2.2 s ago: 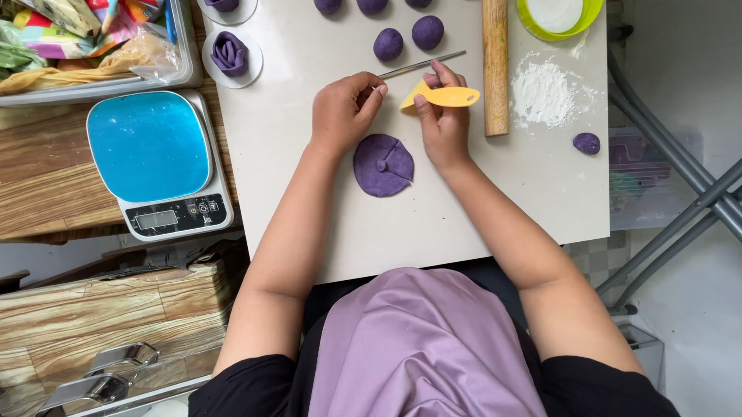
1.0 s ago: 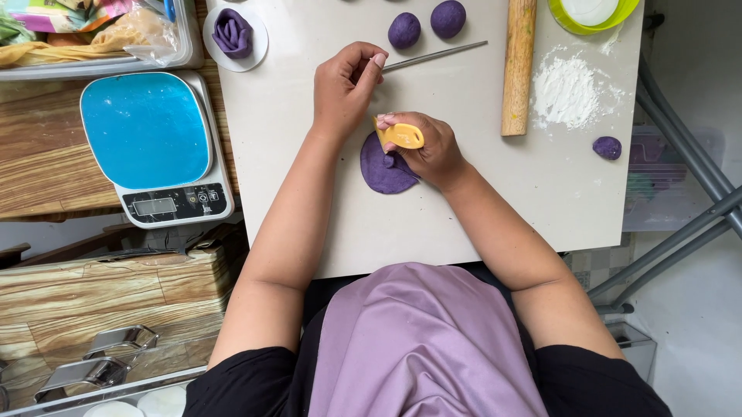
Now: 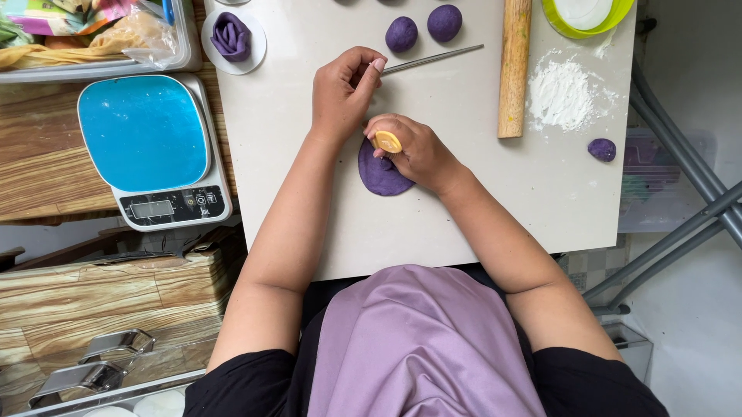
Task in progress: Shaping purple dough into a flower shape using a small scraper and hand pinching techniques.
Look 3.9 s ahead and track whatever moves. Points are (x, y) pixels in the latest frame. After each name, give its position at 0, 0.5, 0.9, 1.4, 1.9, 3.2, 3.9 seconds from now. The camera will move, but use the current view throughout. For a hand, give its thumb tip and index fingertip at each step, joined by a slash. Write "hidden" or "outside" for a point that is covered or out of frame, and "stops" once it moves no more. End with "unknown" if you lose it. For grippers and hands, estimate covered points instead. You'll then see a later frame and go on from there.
yellow plastic scraper: (384, 140) (369, 115) (408, 112) (426, 208) (423, 200) (391, 194) (383, 172)
left hand: (378, 62)/(383, 70) (368, 55)/(377, 65) (348, 46)/(357, 44) (353, 48)/(362, 48) (352, 49)/(362, 48) (359, 49)/(368, 51) (353, 49)/(362, 48)
right hand: (378, 145)/(370, 134) (370, 120)/(361, 114) (388, 115)/(395, 100) (405, 211)/(414, 198) (402, 204)/(414, 189) (378, 198)/(385, 186) (379, 174)/(378, 169)

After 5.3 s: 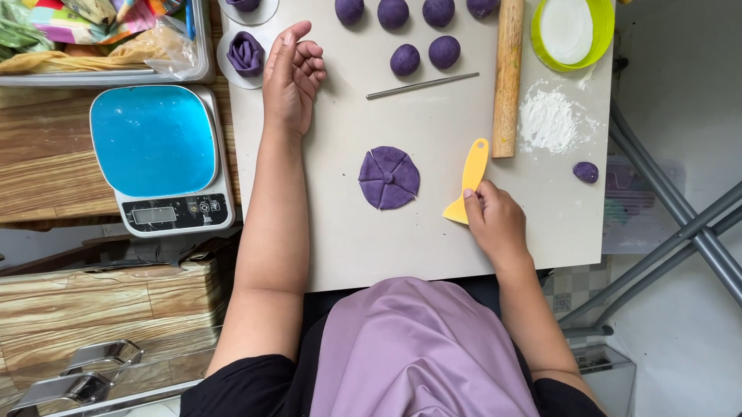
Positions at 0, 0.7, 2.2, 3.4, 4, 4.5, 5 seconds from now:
yellow plastic scraper: (470, 183) (514, 166) stops
right hand: (469, 193)/(480, 206) (403, 208)/(412, 172) (470, 207)/(454, 202) (404, 216)/(414, 173) (388, 216)/(392, 170) (375, 208)/(379, 163) (374, 205)/(374, 162)

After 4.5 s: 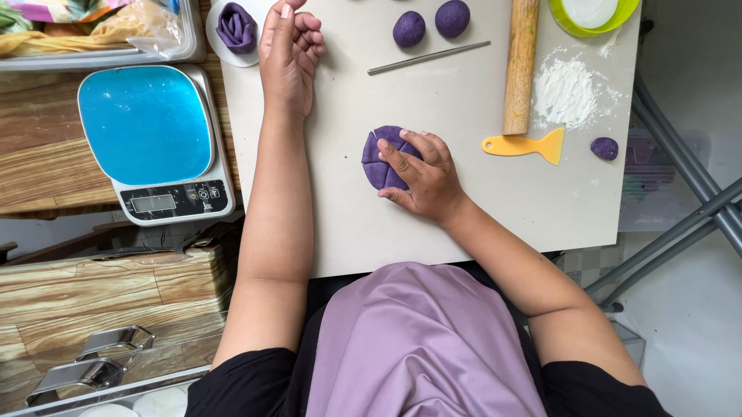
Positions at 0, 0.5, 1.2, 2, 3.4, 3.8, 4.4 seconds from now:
right hand: (378, 194)/(382, 146) (377, 191)/(377, 145) (365, 193)/(370, 147) (370, 198)/(373, 153) (368, 186)/(365, 149) (359, 195)/(356, 151) (364, 181)/(365, 141)

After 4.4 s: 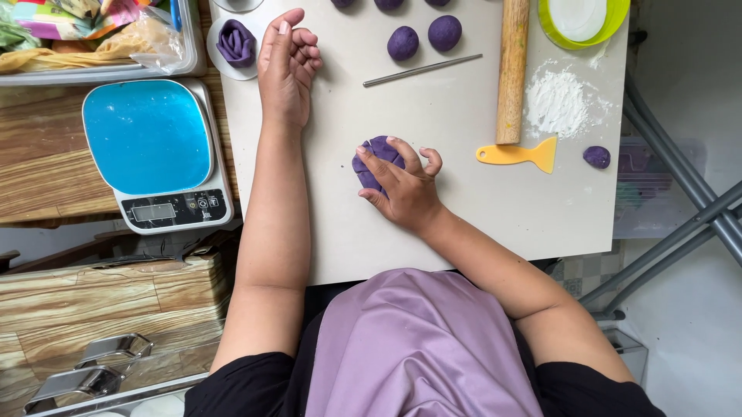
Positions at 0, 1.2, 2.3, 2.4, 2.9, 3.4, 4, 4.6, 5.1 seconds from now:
flat purple dough disc: (384, 167) (382, 168) (382, 170) (381, 171) (382, 173) (399, 170) (402, 177) (395, 177) (395, 178)
left hand: (285, 25)/(299, 16) (283, 26)/(299, 20) (282, 25)/(297, 14) (282, 24)/(297, 15) (281, 30)/(295, 18) (361, 135)/(372, 122) (388, 172)/(389, 169) (382, 174)/(377, 173) (382, 174)/(371, 173)
right hand: (359, 190)/(360, 151) (353, 205)/(355, 161) (365, 169)/(346, 159) (367, 159)/(348, 157) (371, 150)/(363, 166) (380, 154)/(378, 147) (400, 148)/(385, 141) (382, 165)/(387, 164) (382, 167)/(382, 161)

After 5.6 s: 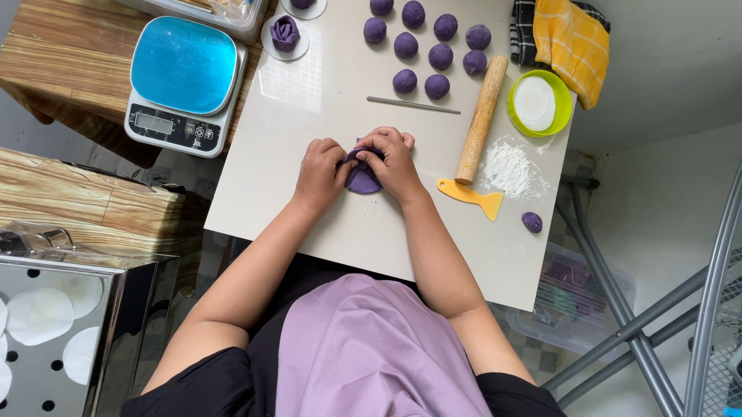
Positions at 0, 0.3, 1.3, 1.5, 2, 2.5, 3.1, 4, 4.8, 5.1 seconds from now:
left hand: (350, 161)/(343, 163) (358, 163)/(347, 163) (354, 154)/(351, 156) (357, 160)/(352, 151) (353, 161)/(350, 137) (354, 165)/(354, 140) (354, 159)/(351, 160) (354, 158)/(354, 155) (360, 175)/(356, 172) (360, 173)/(358, 171)

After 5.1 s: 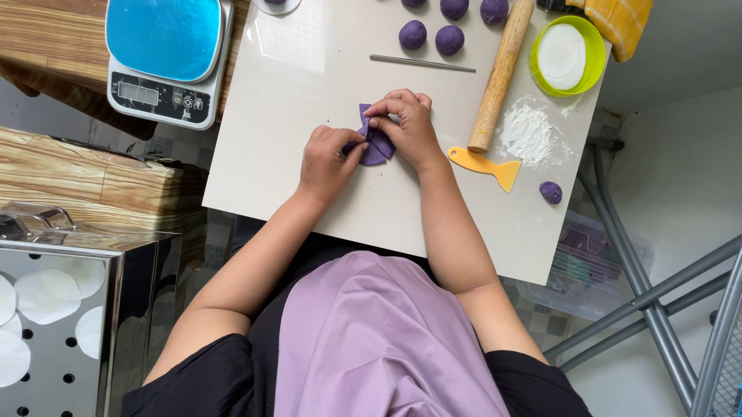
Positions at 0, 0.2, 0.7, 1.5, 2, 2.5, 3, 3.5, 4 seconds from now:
left hand: (362, 143)/(360, 140) (360, 143)/(359, 139) (360, 142)/(356, 139) (359, 140)/(356, 132) (361, 140)/(356, 133) (350, 142)/(339, 122) (351, 140)/(344, 124) (357, 141)/(348, 137) (339, 136)/(338, 114)
right hand: (366, 121)/(369, 116) (368, 122)/(369, 117) (364, 118)/(372, 119) (365, 123)/(373, 123) (365, 122)/(376, 114) (380, 104)/(381, 103) (370, 111)/(371, 101) (364, 111)/(371, 112) (367, 106)/(369, 108)

